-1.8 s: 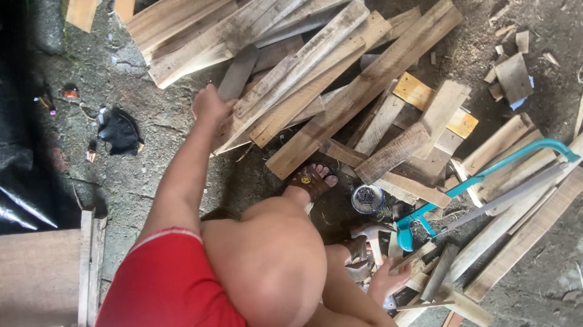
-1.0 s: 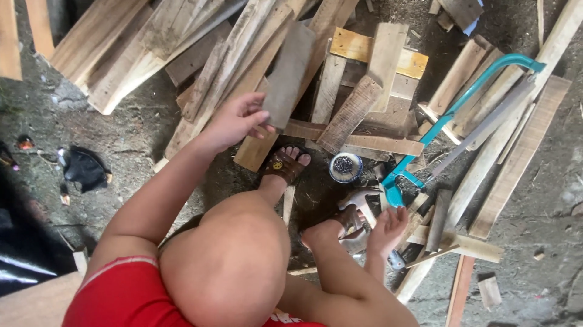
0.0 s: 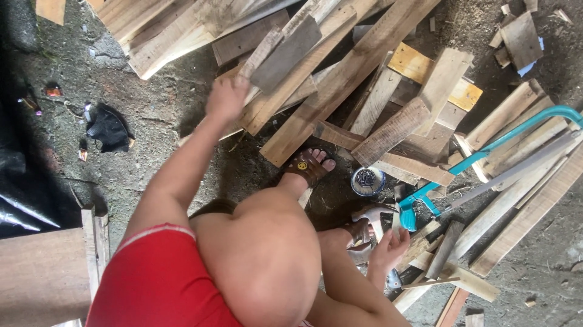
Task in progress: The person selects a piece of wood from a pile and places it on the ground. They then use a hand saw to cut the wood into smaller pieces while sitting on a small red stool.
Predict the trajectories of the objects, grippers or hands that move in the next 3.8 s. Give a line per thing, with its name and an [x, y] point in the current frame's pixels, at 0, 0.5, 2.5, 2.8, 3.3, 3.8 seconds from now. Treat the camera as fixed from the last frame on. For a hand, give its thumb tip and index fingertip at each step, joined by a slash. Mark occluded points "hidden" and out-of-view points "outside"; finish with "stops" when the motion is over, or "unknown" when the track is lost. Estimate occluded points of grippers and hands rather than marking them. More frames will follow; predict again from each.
short dark grey plank: [286, 55] [309, 69] [304, 59] stops
thin pale wood slat: hidden [225, 127] [341, 116] [371, 191] [411, 183] [402, 152]
bunch of long pale planks: [291, 65] [308, 81] [303, 78] stops
left hand: [246, 78]/[235, 84] [288, 136]/[265, 118] [300, 93]/[298, 95] [357, 156]/[358, 165] [381, 136]/[374, 124] [380, 147]/[373, 144]
right hand: [391, 232]/[405, 230] [386, 225]/[402, 223] [395, 225]/[408, 218] [387, 222]/[397, 203] [422, 222]/[425, 209] [394, 189]/[380, 183]

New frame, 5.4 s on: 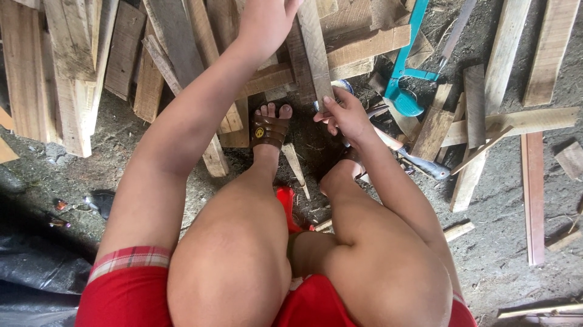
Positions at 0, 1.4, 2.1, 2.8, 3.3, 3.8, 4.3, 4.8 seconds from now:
thin pale wood slat: [314, 49] [441, 57] [377, 70] [386, 32] [386, 32] [394, 34] [387, 32] [395, 16]
claw hammer: [401, 150] [401, 150] [401, 150] [401, 150] [410, 151] [416, 159] [482, 153] [488, 171]
long narrow brown slat: [330, 58] [330, 58] outside outside stops
left hand: outside/[291, 1] [242, 72]/[227, 29] outside outside [325, 61]/[356, 43] [335, 47]/[353, 36] [346, 47]/[357, 25] [359, 35]/outside
right hand: [324, 97]/[322, 90] [458, 103]/[446, 107] [423, 81]/[410, 89] [420, 83]/[418, 76] [383, 136]/[390, 131] [381, 145]/[387, 139] [465, 153]/[477, 154] [432, 114]/[442, 109]

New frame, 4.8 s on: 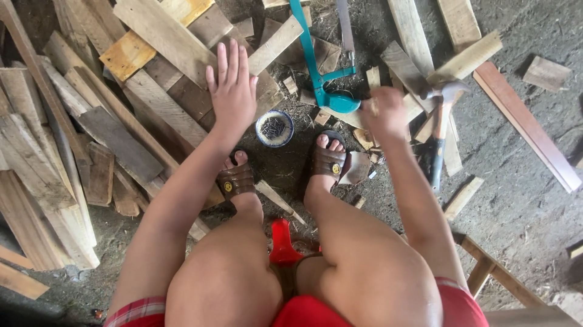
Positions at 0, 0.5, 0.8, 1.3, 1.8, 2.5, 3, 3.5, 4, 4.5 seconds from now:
thin pale wood slat: [269, 51] [270, 51] [273, 49] [275, 47] [274, 47] [275, 48] [278, 59] [273, 43] [277, 54] [278, 52]
teal hacksaw: [303, 27] [302, 18] [372, 9] [293, 47] [285, 52] [285, 54] [293, 58] [270, 49] [281, 35] [278, 42]
left hand: [254, 76]/[242, 46] [270, 79]/[246, 43] [279, 84]/[247, 43] [285, 92]/[248, 44] [284, 92]/[249, 44] [284, 92]/[250, 45] [277, 80]/[260, 44] [268, 78]/[263, 49] [266, 71]/[262, 47] [266, 73]/[263, 49]
right hand: [362, 105]/[371, 95] [325, 115]/[333, 94] [375, 94]/[378, 101] [327, 121]/[332, 128] [322, 125]/[327, 128] [320, 124]/[329, 130] [325, 138]/[326, 146] [319, 131]/[326, 139] [329, 134]/[334, 146] [326, 134]/[330, 143]

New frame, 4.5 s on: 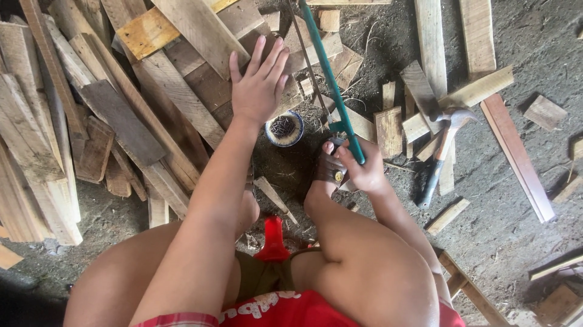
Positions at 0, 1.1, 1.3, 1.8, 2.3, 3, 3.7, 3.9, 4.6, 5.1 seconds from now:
thin pale wood slat: [303, 57] [300, 59] [304, 58] [303, 56] [304, 60] [303, 56] [305, 56] [306, 57] [307, 56] [309, 44]
teal hacksaw: [324, 62] [339, 62] [332, 65] [329, 65] [333, 72] [327, 61] [325, 73] [324, 51] [327, 72] [325, 94]
right hand: [340, 148]/[341, 156] [347, 147]/[347, 155] [344, 146]/[342, 152] [341, 145]/[339, 152] [340, 157]/[341, 166] [334, 143]/[336, 153] [338, 155]/[341, 164] [330, 134]/[332, 143] [338, 163]/[339, 171] [356, 178]/[357, 185]

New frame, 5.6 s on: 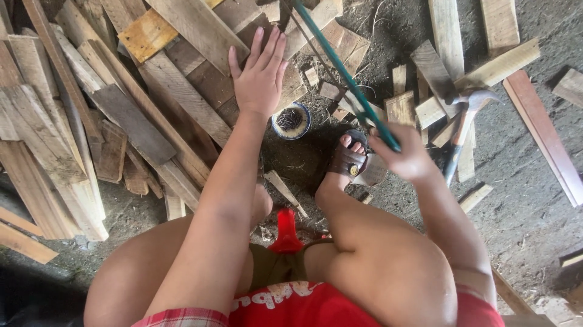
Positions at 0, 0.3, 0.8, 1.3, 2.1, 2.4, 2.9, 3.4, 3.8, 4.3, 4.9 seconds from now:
thin pale wood slat: [305, 28] [306, 32] [305, 47] [303, 48] [302, 50] [294, 34] [297, 38] [306, 51] [310, 54] [305, 57] [300, 39]
teal hacksaw: [333, 56] [312, 32] [323, 39] [310, 36] [320, 81] [322, 77] [322, 81] [338, 82] [323, 66] [324, 84] [318, 78]
left hand: [285, 60]/[284, 35] [286, 60]/[285, 37] [289, 62]/[289, 42] [278, 63]/[279, 61] [278, 47]/[259, 17] [279, 45]/[259, 19] [276, 43]/[259, 16] [278, 49]/[262, 18] [276, 52]/[262, 19] [278, 56]/[261, 20] [275, 50]/[259, 16]
right hand: [369, 138]/[373, 148] [344, 104]/[348, 113] [336, 120]/[338, 130] [338, 124]/[340, 134] [353, 163]/[357, 169] [367, 161]/[370, 168] [358, 167]/[359, 172] [369, 175]/[372, 183] [351, 150]/[353, 157] [353, 171]/[360, 181] [361, 166]/[364, 174]

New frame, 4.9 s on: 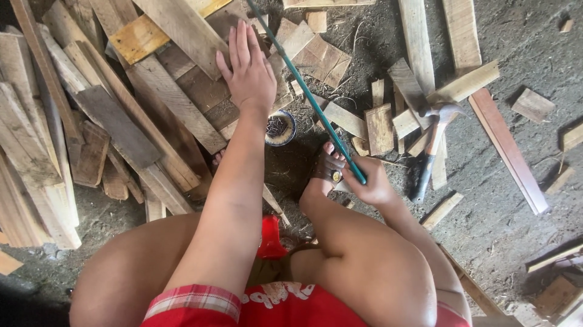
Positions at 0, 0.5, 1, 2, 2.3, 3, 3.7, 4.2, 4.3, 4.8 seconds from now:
thin pale wood slat: [286, 50] [293, 62] [291, 66] [295, 65] [291, 55] [292, 62] [289, 57] [281, 46] [282, 46] [286, 44]
teal hacksaw: [303, 86] [321, 89] [296, 71] [296, 62] [304, 72] [310, 73] [319, 98] [315, 77] [327, 75] [321, 84]
left hand: [262, 59]/[248, 26] [269, 63]/[255, 26] [263, 58]/[251, 27] [269, 64]/[249, 27] [264, 62]/[248, 27] [280, 79]/[265, 46] stops
right hand: [343, 170]/[346, 178] [351, 178]/[353, 186] [324, 148]/[324, 151] [336, 137]/[339, 149] [333, 145]/[335, 152] [332, 154]/[333, 161] [348, 181]/[353, 189] [361, 165]/[366, 178] [367, 158]/[370, 175] [351, 161]/[361, 183]

